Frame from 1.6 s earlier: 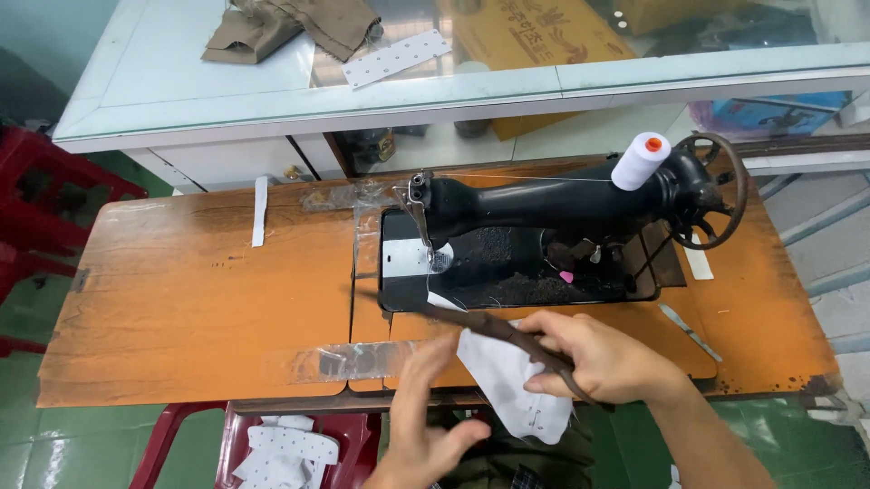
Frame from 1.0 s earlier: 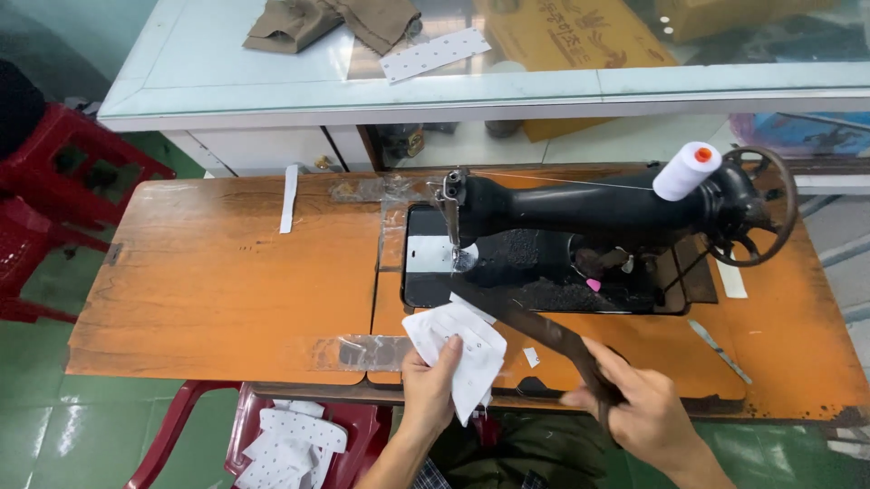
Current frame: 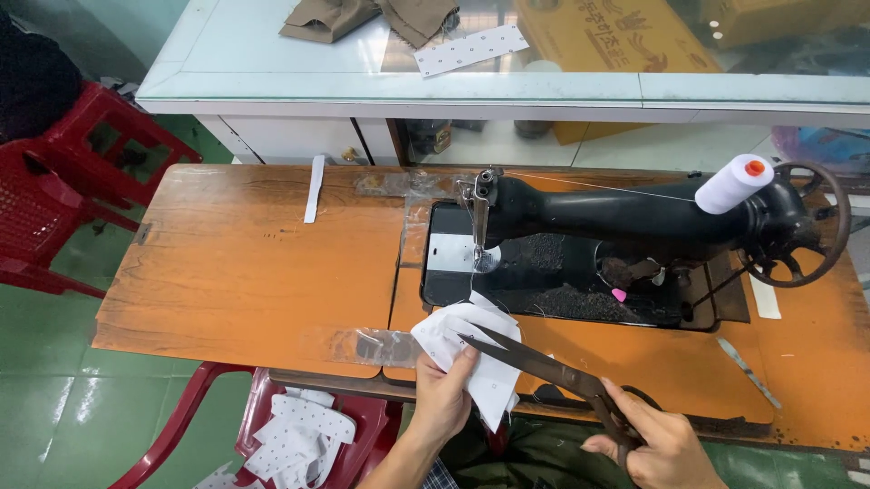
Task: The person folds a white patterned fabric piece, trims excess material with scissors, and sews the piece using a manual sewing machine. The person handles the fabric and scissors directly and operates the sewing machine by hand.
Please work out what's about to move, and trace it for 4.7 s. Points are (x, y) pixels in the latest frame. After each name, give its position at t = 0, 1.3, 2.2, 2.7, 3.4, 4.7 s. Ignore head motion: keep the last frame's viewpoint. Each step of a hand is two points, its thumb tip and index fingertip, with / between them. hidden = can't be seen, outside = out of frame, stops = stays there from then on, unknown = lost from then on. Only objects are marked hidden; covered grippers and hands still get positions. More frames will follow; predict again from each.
large dark tailor's scissors: (571, 380) (836, 407) (796, 332) (778, 313) (778, 313) (809, 325)
white patterned fabric piece: (472, 353) (474, 363) (385, 309) (419, 319) (410, 313) (410, 313)
white rectangular fabric piece: (470, 50) (470, 50) (470, 50) (470, 50) (473, 58) (539, 332)
left hand: (472, 347)/(474, 326) (463, 337)/(479, 327) (393, 299)/(390, 308) (440, 374)/(439, 320) (475, 110)/(446, 54) (517, 332)/(520, 328)
right hand: (588, 446)/(609, 379) (817, 413)/(804, 407) (793, 371)/(807, 338) (550, 357)/(550, 330) (465, 290)/(474, 274) (800, 366)/(812, 344)

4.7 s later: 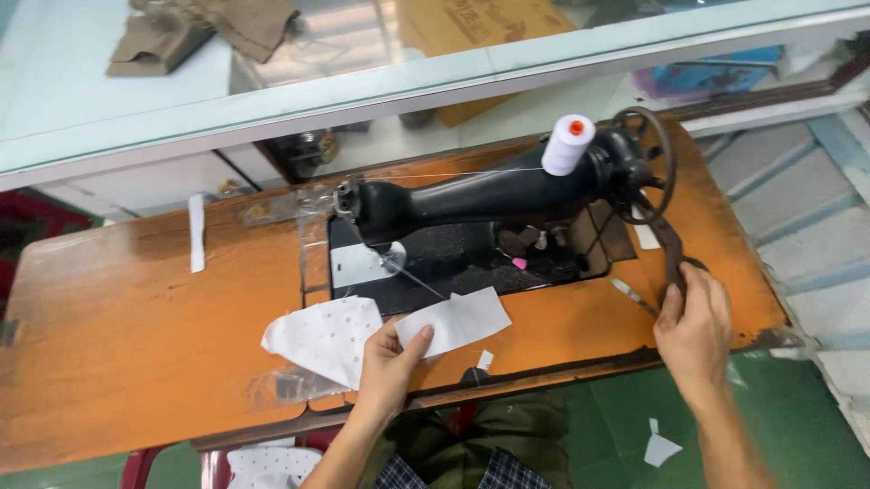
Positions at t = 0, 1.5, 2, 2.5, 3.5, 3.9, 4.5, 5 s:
large dark tailor's scissors: (673, 251) hidden (531, 413) (529, 415) (493, 389) (488, 386) (731, 288) (691, 236)
white rectangular fabric piece: (453, 322) (443, 329) (446, 325) (449, 324) (449, 325) (450, 325) (434, 338) (438, 360)
left hand: (428, 330)/(433, 323) (436, 392)/(409, 357) (448, 382)/(420, 344) (449, 381)/(422, 343) (448, 381)/(422, 343) (450, 382)/(423, 344) (462, 390)/(428, 345) (445, 388)/(440, 367)

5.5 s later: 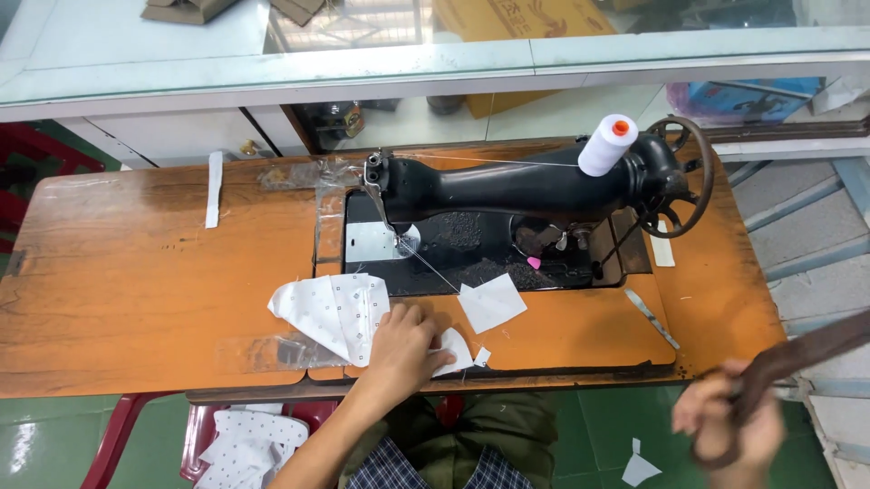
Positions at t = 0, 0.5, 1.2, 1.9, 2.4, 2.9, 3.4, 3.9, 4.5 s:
large dark tailor's scissors: (768, 369) (541, 341) (485, 363) (455, 383) (455, 386) (453, 385) (454, 383) (454, 380) (578, 380)
white rectangular fabric piece: (450, 352) (458, 415) (387, 327) (398, 349) (393, 335) (392, 337) (390, 337) (396, 343) (397, 327)
left hand: (450, 357)/(429, 342) (467, 409)/(471, 335) (402, 318)/(409, 307) (417, 329)/(423, 323) (408, 322)/(415, 310) (411, 323)/(418, 312) (410, 323)/(417, 311) (418, 330)/(423, 320) (526, 379)/(499, 299)
right hand: (755, 379)/(725, 366) (488, 400)/(519, 376) (498, 399)/(477, 398) (467, 444)/(454, 431) (472, 415)/(452, 435) (467, 454)/(453, 428) (457, 447)/(457, 437) (463, 438)/(453, 430) (539, 425)/(544, 402)

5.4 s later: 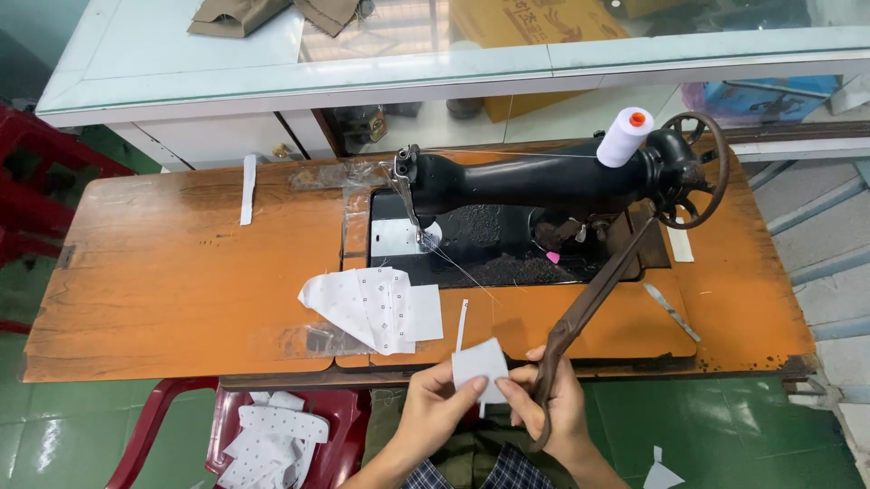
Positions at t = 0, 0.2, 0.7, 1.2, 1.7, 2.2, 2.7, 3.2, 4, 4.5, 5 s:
large dark tailor's scissors: (564, 333) (517, 363) (482, 379) (481, 376) (484, 373) (544, 372) (563, 339) (476, 380) (474, 377) (475, 365) (580, 362)
white square fabric piece: (480, 369) (436, 315) (440, 311) (439, 313) (447, 323) (470, 342) (487, 358) (432, 298) (434, 305) (438, 316) (397, 288)
left hand: (477, 378)/(483, 366) (438, 326)/(442, 309) (443, 317)/(446, 299) (443, 318)/(447, 305) (450, 326)/(456, 318) (473, 351)/(475, 347) (475, 366)/(478, 348) (425, 309)/(426, 316) (428, 317)/(426, 331) (434, 325)/(432, 340) (389, 287)/(382, 276)
right hand: (507, 385)/(526, 362) (525, 389)/(502, 391) (492, 409)/(473, 424) (484, 437)/(482, 429) (498, 407)/(480, 424) (517, 415)/(522, 398) (496, 390)/(520, 371) (492, 431)/(470, 418) (470, 434)/(471, 425) (487, 406)/(470, 420) (549, 410)/(547, 385)

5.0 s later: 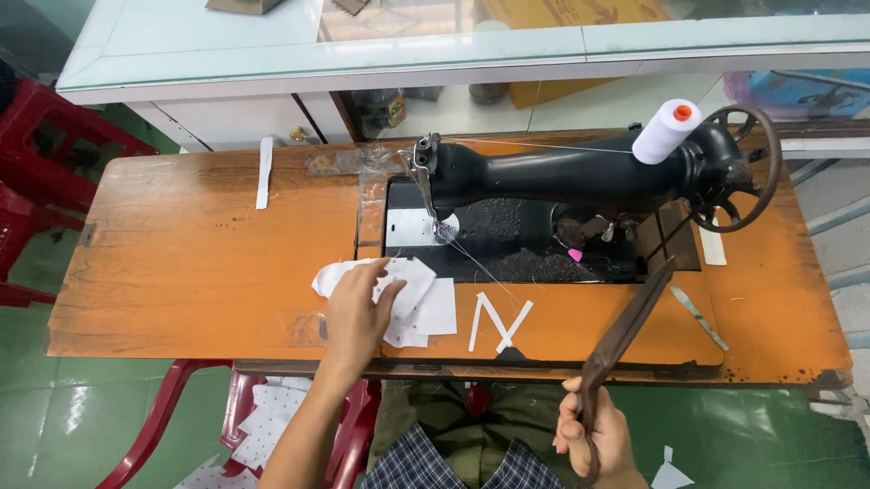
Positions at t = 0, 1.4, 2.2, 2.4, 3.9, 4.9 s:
large dark tailor's scissors: (598, 367) (495, 379) (489, 365) (491, 366) (716, 269) (716, 269)
white patterned fabric piece: (381, 296) (381, 296) (381, 296) (381, 296) (359, 285) (328, 250)
white rectangular fabric piece: (438, 308) (440, 293) (450, 306) (458, 306) hidden (395, 317)
left hand: (403, 282)/(396, 270) (434, 297)/(440, 300) (445, 308)/(446, 323) (450, 310)/(451, 324) (350, 322)/(353, 308) (385, 322)/(386, 315)
right hand: (562, 414)/(561, 388) (511, 433)/(484, 400) (489, 428)/(486, 421) (500, 409)/(483, 424) (671, 319)/(688, 289) (408, 315)/(393, 280)

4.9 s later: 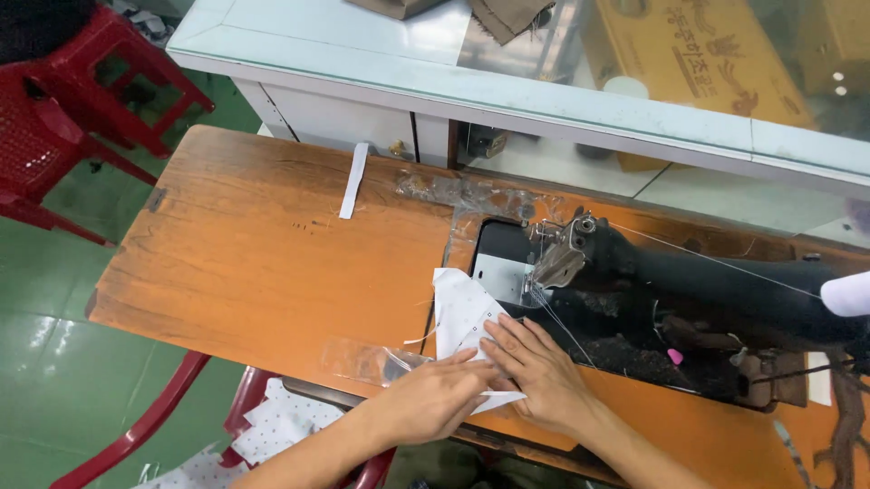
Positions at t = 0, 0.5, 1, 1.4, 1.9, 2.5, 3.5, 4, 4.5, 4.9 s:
white patterned fabric piece: (465, 326) (460, 327) (494, 331) (485, 334) (472, 316) (470, 320) (495, 323) stops
white rectangular fabric piece: (498, 399) (390, 318) (461, 298) (456, 297) (451, 295) (451, 295) (476, 291) (485, 333) (491, 324) (488, 320)
left hand: (475, 393)/(473, 383) (381, 327)/(365, 345) (472, 307)/(468, 310) (522, 324)/(528, 293) (464, 366)/(460, 356) (427, 322)/(417, 329) (471, 303)/(455, 294) (489, 334)/(476, 349) (496, 322)/(480, 333) (493, 318)/(477, 331)
right hand: (491, 383)/(480, 340) (503, 385)/(496, 343) (543, 312)/(556, 292) (531, 319)/(533, 314) (493, 396)/(492, 364) (485, 405)/(486, 373) (509, 384)/(506, 347) (520, 389)/(519, 347) (533, 384)/(527, 346) (533, 384)/(528, 347)

